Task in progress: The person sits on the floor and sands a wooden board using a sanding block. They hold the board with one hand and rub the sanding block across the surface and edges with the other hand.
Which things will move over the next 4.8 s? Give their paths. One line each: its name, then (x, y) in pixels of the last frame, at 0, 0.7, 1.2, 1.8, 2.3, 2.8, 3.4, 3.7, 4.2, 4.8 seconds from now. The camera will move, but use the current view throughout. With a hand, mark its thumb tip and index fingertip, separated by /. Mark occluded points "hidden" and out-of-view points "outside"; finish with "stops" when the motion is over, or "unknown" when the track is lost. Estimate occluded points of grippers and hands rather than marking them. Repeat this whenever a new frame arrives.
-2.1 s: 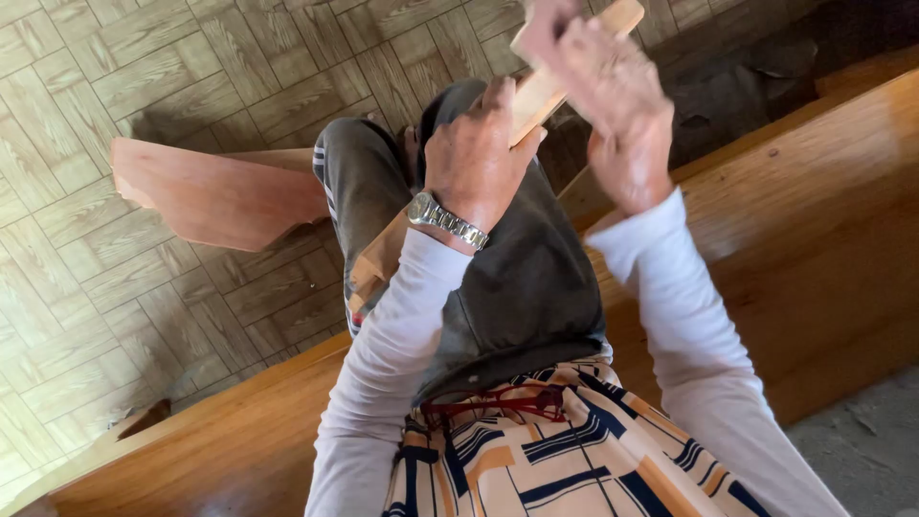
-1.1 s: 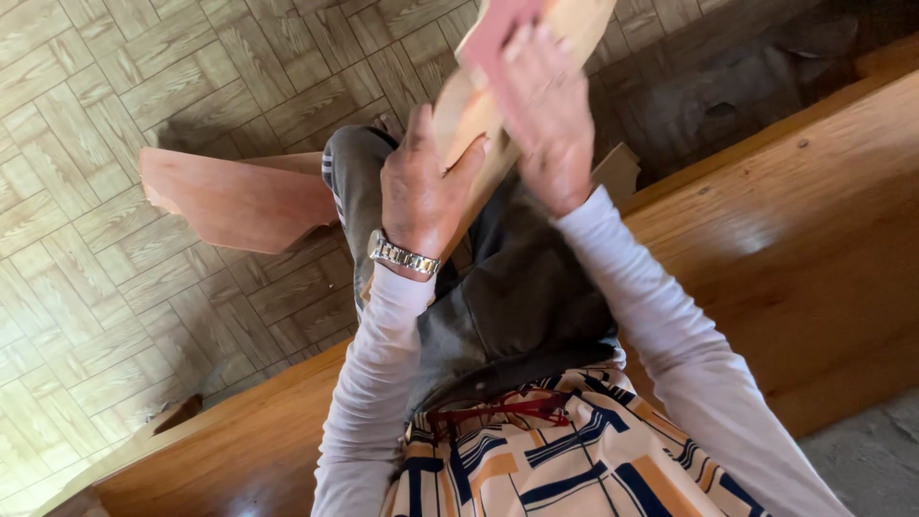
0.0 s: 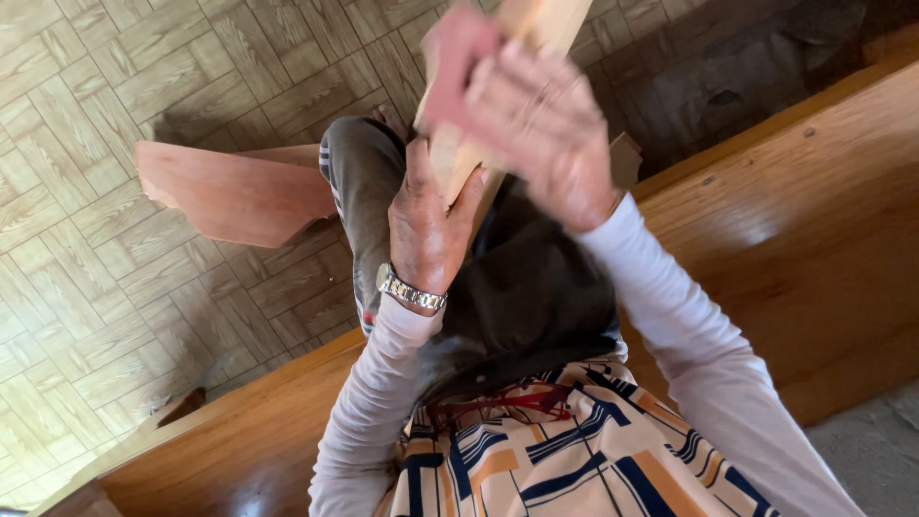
light shaped wooden board: (495, 93) (519, 121) (522, 143) (537, 164) (538, 168) (537, 170) (559, 133) (563, 119) (523, 109) (471, 104)
reddish sanding block: (474, 86) (547, 121) (576, 171) (614, 200) (614, 226) (606, 236) (663, 70) (702, 43) hidden hidden
left hand: (481, 172)/(438, 148) (516, 201)/(489, 136) (528, 236)/(522, 170) (541, 238)/(553, 202) (524, 251)/(546, 217) (529, 253)/(544, 218) (544, 205)/(543, 143) (546, 184)/(535, 125) (505, 167)/(483, 126) (439, 157)/(398, 120)
right hand: (543, 175)/(461, 102) (561, 167)/(562, 117) (645, 195)/(584, 171) (655, 225)/(616, 196) (671, 255)/(615, 220) (655, 241)/(609, 228) (677, 81)/(662, 33) (680, 50)/(692, 54) (650, 46)/(662, 56) outside/(580, 24)

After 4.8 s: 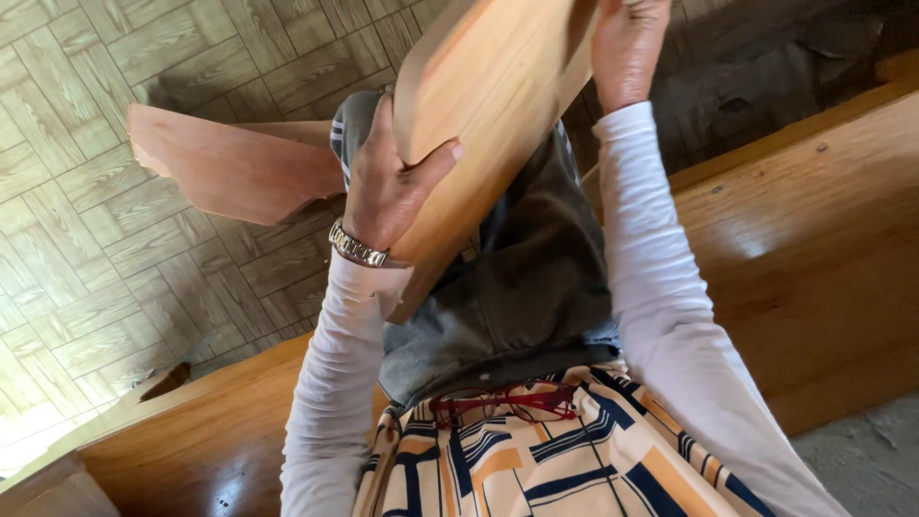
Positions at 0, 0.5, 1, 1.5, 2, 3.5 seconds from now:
light shaped wooden board: (495, 93) (459, 85) (508, 67) (520, 98) (512, 124) (514, 131)
reddish sanding block: hidden outside outside (502, 6) (497, 46) hidden
left hand: (457, 147)/(417, 104) (414, 140)/(374, 84) (491, 123)/(443, 73) (493, 154)/(455, 96) (476, 213)/(437, 155) (458, 239)/(428, 200)
right hand: outside/(611, 16) (553, 21)/outside outside (557, 48)/outside (567, 82)/(479, 28) unknown

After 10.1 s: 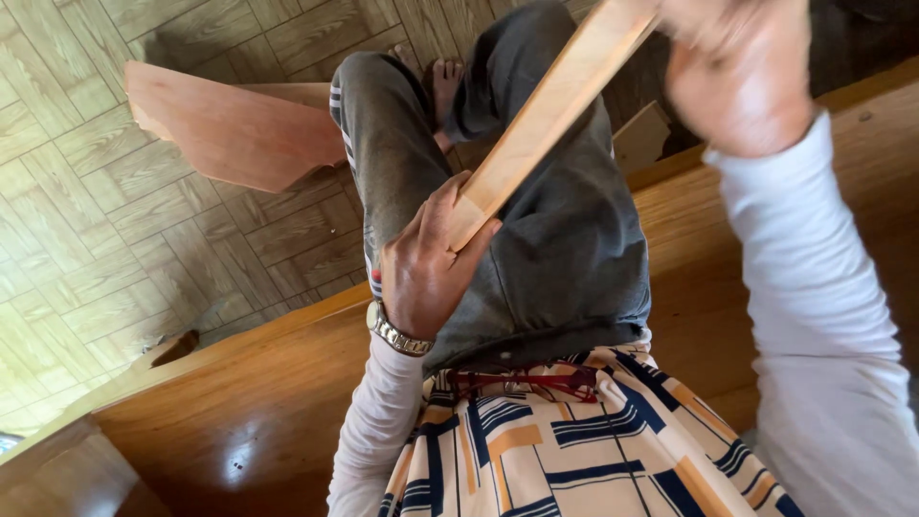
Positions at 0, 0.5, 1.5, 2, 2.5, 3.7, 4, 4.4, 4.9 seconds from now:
light shaped wooden board: (567, 86) (505, 118) (493, 62) (525, 83) (528, 86) (544, 86) (506, 105) (516, 109) (515, 102)
reddish sanding block: hidden (446, 36) (377, 139) (381, 125) (377, 147) (386, 188) (409, 115) (370, 251) (329, 252)
left hand: (492, 218)/(461, 177) (463, 189)/(421, 150) (391, 193)/(383, 179) (392, 187)/(374, 183) (405, 233)/(403, 218) (456, 261)/(443, 213) (465, 266)/(429, 212) (471, 279)/(450, 257) (474, 281)/(445, 237)
right hand: (692, 5)/(625, 7) (511, 58)/(462, 40) (407, 176)/(370, 177) (401, 168)/(374, 154) (408, 185)/(367, 149) (433, 249)/(399, 216) (481, 141)/(418, 114) (442, 250)/(345, 226) (399, 250)/(319, 235)

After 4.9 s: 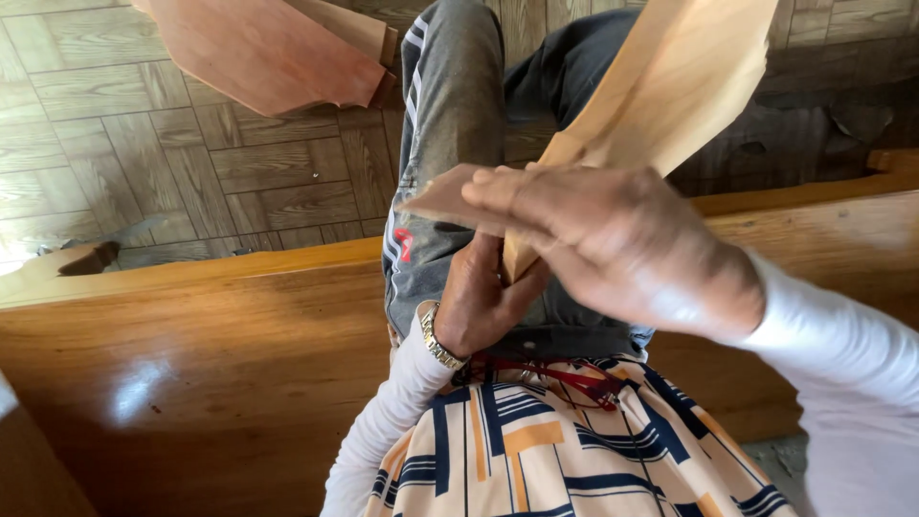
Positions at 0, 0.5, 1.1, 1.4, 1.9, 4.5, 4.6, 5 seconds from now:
light shaped wooden board: (653, 101) (656, 88) (676, 91) (663, 95) (663, 100) (585, 83) (622, 66) (576, 97)
reddish sanding block: (467, 201) (513, 151) (537, 157) (462, 242) (493, 215) outside (500, 57) outside
left hand: (541, 269)/(520, 217) (543, 264)/(519, 192) (531, 254)/(497, 235) (530, 250)/(493, 263) (528, 253)/(501, 235) (417, 204)/(392, 139) (398, 177)/(356, 101) (429, 127)/(419, 100)
right hand: (539, 219)/(473, 179) (545, 188)/(497, 154) (559, 215)/(549, 164) (552, 312)/(480, 246) (557, 249)/(518, 215) (614, 46)/outside (533, 73)/(522, 28) (579, 39)/outside

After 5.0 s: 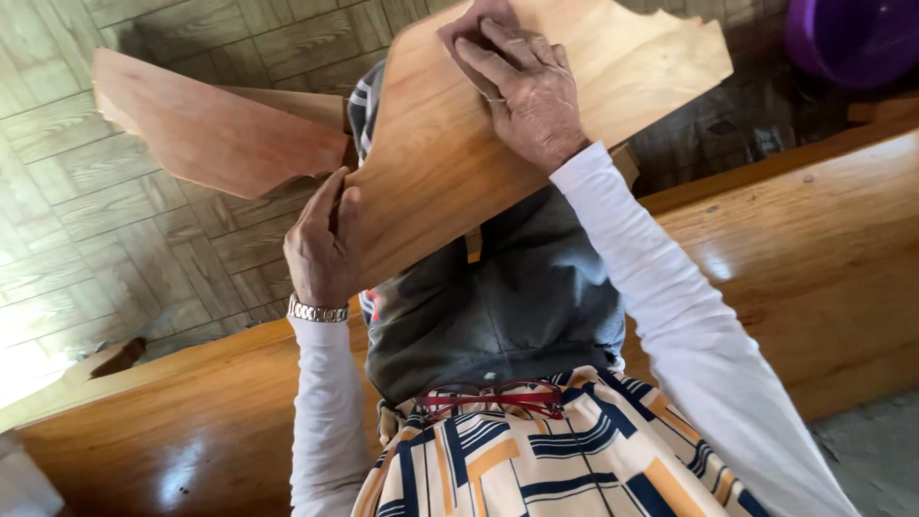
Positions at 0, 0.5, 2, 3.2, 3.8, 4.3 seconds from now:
light shaped wooden board: (481, 136) (466, 130) (499, 111) (507, 104) (491, 98) (474, 99)
reddish sanding block: (485, 40) (471, 19) (519, 17) (620, 33) (601, 77) (596, 59)
left hand: (350, 192)/(343, 169) (313, 200)/(317, 180) (403, 175)/(353, 135) (402, 179)/(354, 142) (386, 179)/(340, 142) (373, 188)/(326, 154)
right hand: (472, 87)/(444, 51) (469, 72)/(431, 23) (487, 36)/outside (591, 51)/(606, 4) (610, 84)/(611, 50) (604, 73)/(596, 32)

